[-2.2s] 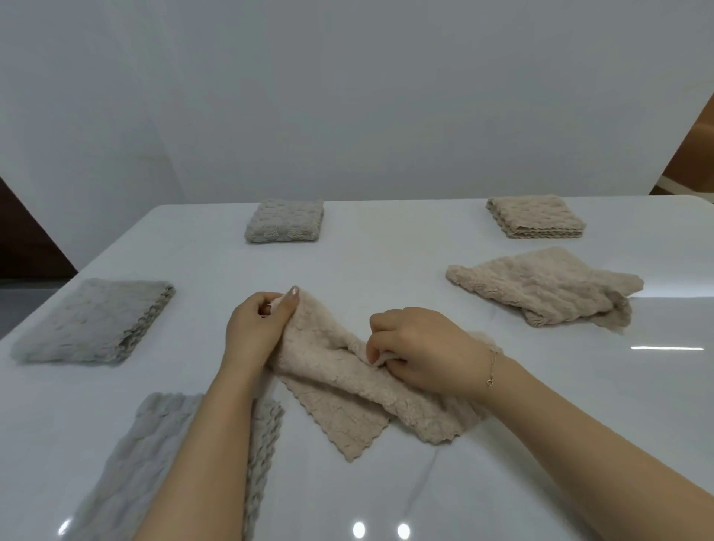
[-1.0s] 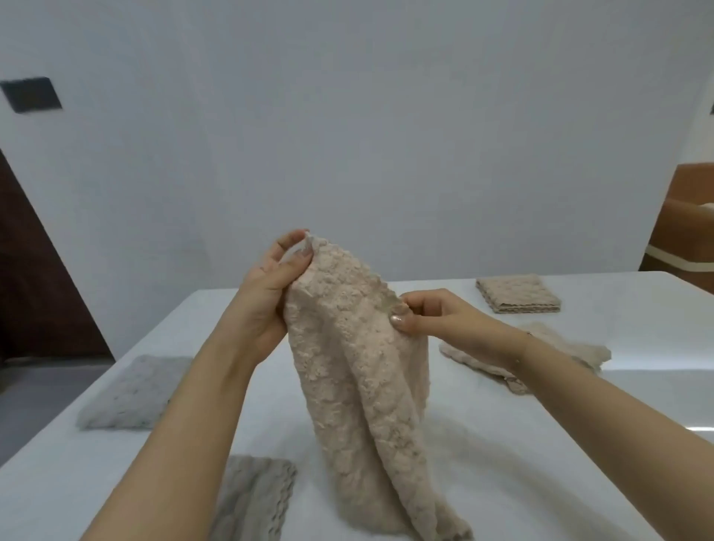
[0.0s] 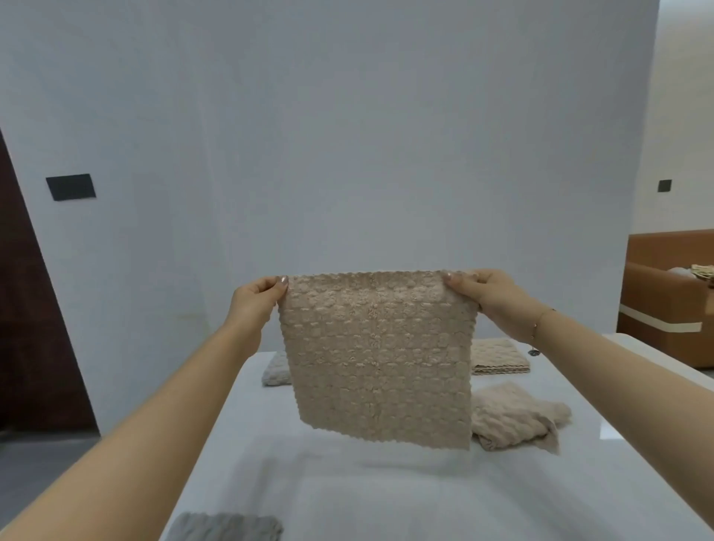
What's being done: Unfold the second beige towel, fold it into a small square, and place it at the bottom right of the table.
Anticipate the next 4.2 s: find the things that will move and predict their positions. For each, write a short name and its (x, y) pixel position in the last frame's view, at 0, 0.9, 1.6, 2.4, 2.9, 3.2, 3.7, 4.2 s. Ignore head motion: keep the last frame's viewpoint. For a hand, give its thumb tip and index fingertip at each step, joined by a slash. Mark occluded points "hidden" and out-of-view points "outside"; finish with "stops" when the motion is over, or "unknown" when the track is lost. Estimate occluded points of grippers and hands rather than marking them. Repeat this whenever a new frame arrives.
beige basket-weave towel: (377, 357) (406, 508) outside (427, 528) (426, 528) (418, 519) (412, 522) (429, 526)
left hand: (287, 277)/(291, 280) (284, 499)/(296, 492) (301, 521)/(313, 527) (337, 458)/(342, 461) (338, 458)/(333, 455) (407, 492)/(413, 488) (362, 505)/(365, 463) (385, 511)/(387, 488)
right hand: (443, 276)/(445, 301) (527, 515)/(522, 524) outside (495, 473)/(506, 493) (502, 468)/(509, 474) (436, 478)/(429, 456) (455, 512)/(454, 467) (524, 506)/(515, 471)

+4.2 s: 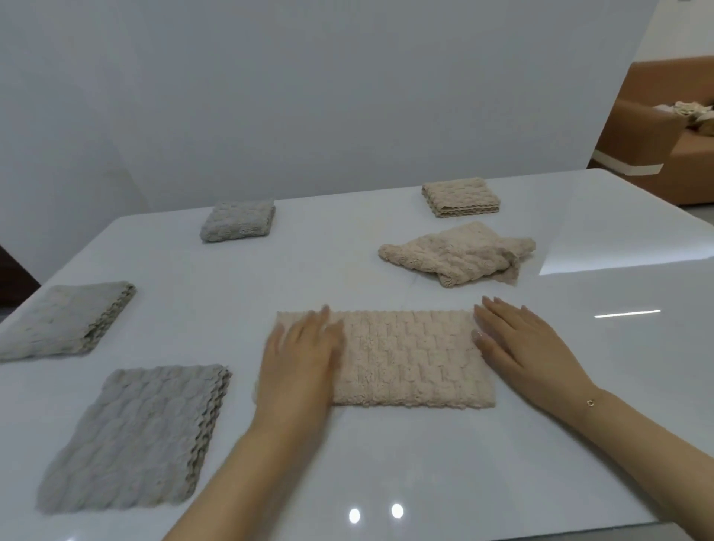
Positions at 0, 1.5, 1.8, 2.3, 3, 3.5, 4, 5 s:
beige basket-weave towel: (382, 358) (354, 357) (347, 352) (324, 360) (324, 359) (327, 360) (326, 360) (337, 363)
left hand: (336, 351)/(339, 329) (426, 353)/(408, 354) (315, 350)/(302, 340) (269, 362)/(257, 356) (330, 335)/(324, 307) (337, 346)/(320, 307) (354, 337)/(347, 320) (309, 326)/(295, 337)
right hand: (480, 334)/(473, 304) (453, 334)/(433, 299) (359, 314)/(356, 315) (298, 309)/(315, 319) (319, 291)/(318, 299) (362, 329)/(347, 310) (394, 310)/(376, 305) (354, 326)/(367, 329)

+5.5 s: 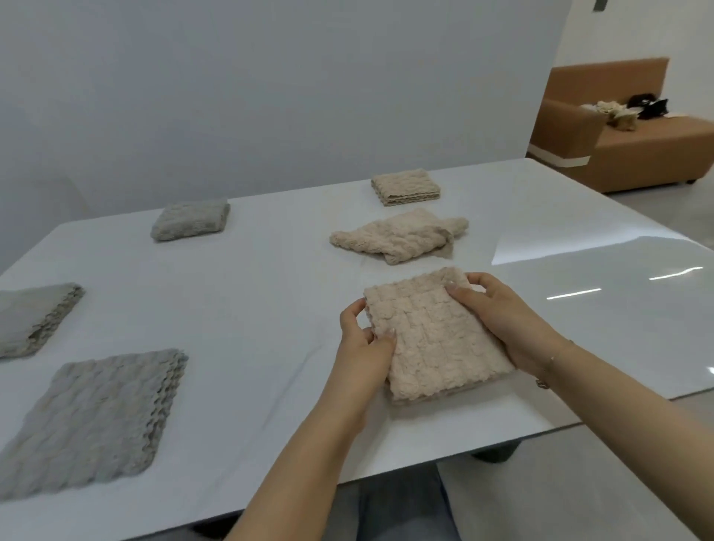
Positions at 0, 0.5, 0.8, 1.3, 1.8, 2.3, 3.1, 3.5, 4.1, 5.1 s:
beige basket-weave towel: (435, 335) (520, 345) (519, 343) (506, 336) stops
beige bubble-textured towel: (402, 235) (402, 235) (402, 235) (402, 235) (404, 233) (391, 238) (352, 276) (356, 278) (347, 259) (243, 143)
left hand: (392, 326)/(372, 296) (487, 340)/(453, 303) (486, 334)/(461, 304) (453, 309)/(431, 288) (396, 244)/(390, 235) (385, 254)/(384, 263) (328, 276)/(320, 260) (335, 286)/(319, 276) (299, 237)/(299, 240) outside/(95, 11)
right hand: (446, 280)/(446, 280) (523, 299)/(527, 284) (526, 296)/(534, 282) (523, 285)/(527, 258) (429, 238)/(428, 222) (424, 245)/(423, 229) (383, 266)/(380, 266) (394, 252)/(390, 253) (388, 224)/(379, 224) outside/(315, 0)

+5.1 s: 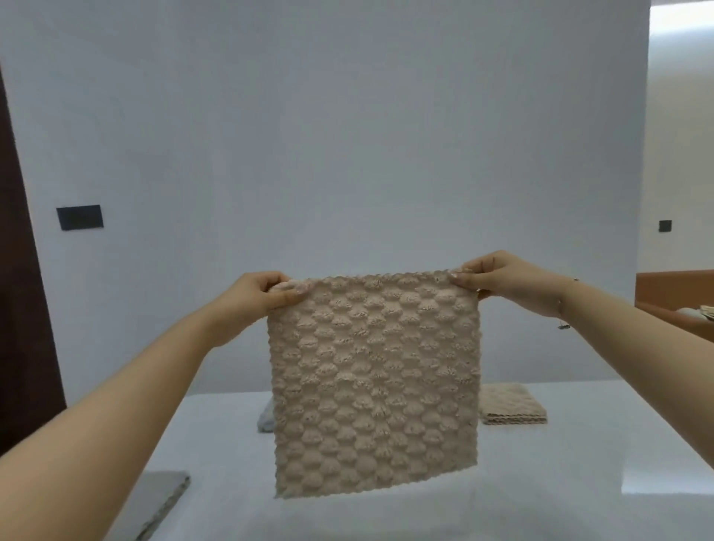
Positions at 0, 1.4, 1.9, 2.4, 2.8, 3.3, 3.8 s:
beige bubble-textured towel: (375, 382) (374, 427) outside outside (381, 535) stops
left hand: (309, 292)/(303, 298) (293, 414)/(298, 418) outside (307, 492)/(296, 513) (309, 491)/(303, 507) (308, 484)/(300, 500) (311, 486)/(297, 501)
right hand: (450, 279)/(446, 292) (463, 411)/(459, 416) outside (459, 491)/(470, 510) (450, 485)/(459, 500) (450, 483)/(460, 497) (448, 483)/(458, 490)

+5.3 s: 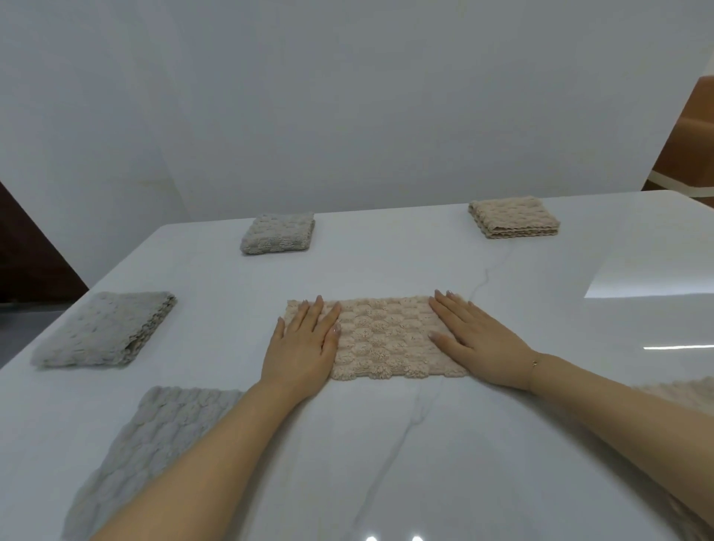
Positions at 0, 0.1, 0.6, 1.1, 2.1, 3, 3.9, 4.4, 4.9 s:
beige bubble-textured towel: (382, 338) (385, 337) (391, 334) (391, 337) (383, 339) (349, 354) (356, 354) (354, 357) (352, 363)
left hand: (332, 326)/(336, 298) (336, 326)/(337, 301) (492, 375)/(487, 367) (469, 342)/(472, 350) (326, 303)/(344, 300) (307, 338)/(307, 339) (369, 341)/(362, 305) (392, 360)/(364, 310) (358, 338)/(328, 309)
right hand: (431, 332)/(430, 296) (434, 331)/(430, 299) (482, 295)/(469, 283) (490, 308)/(465, 289) (411, 291)/(401, 298) (367, 322)/(361, 292) (396, 335)/(384, 312) (401, 335)/(411, 311) (362, 313)/(351, 291)

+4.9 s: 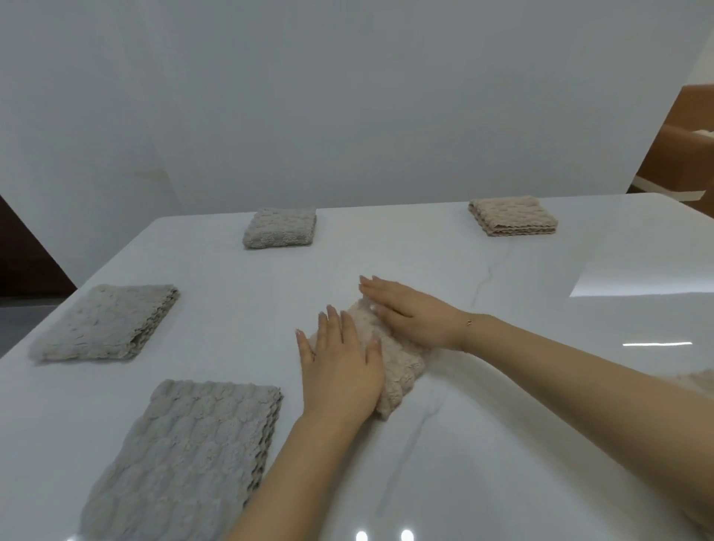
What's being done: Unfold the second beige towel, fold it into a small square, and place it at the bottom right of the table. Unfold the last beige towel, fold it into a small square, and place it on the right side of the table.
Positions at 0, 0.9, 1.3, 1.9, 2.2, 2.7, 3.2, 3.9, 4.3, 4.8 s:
beige bubble-textured towel: (374, 355) (379, 352) (388, 350) (581, 290) (677, 291) outside outside outside outside hidden
left hand: (372, 331)/(340, 303) (346, 340)/(326, 316) (356, 342)/(340, 320) (525, 310)/(513, 286) (600, 304)/(592, 285) (622, 305)/(617, 290) (625, 305)/(619, 288) (586, 340)/(575, 289) (431, 442)/(402, 352) (208, 420)/(213, 366)
right hand: (375, 307)/(361, 285) (389, 294)/(423, 311) (396, 335)/(419, 326) (594, 270)/(581, 266) (700, 272)/(682, 273) outside outside (652, 342)/(650, 286) (496, 435)/(487, 351) (260, 427)/(270, 372)

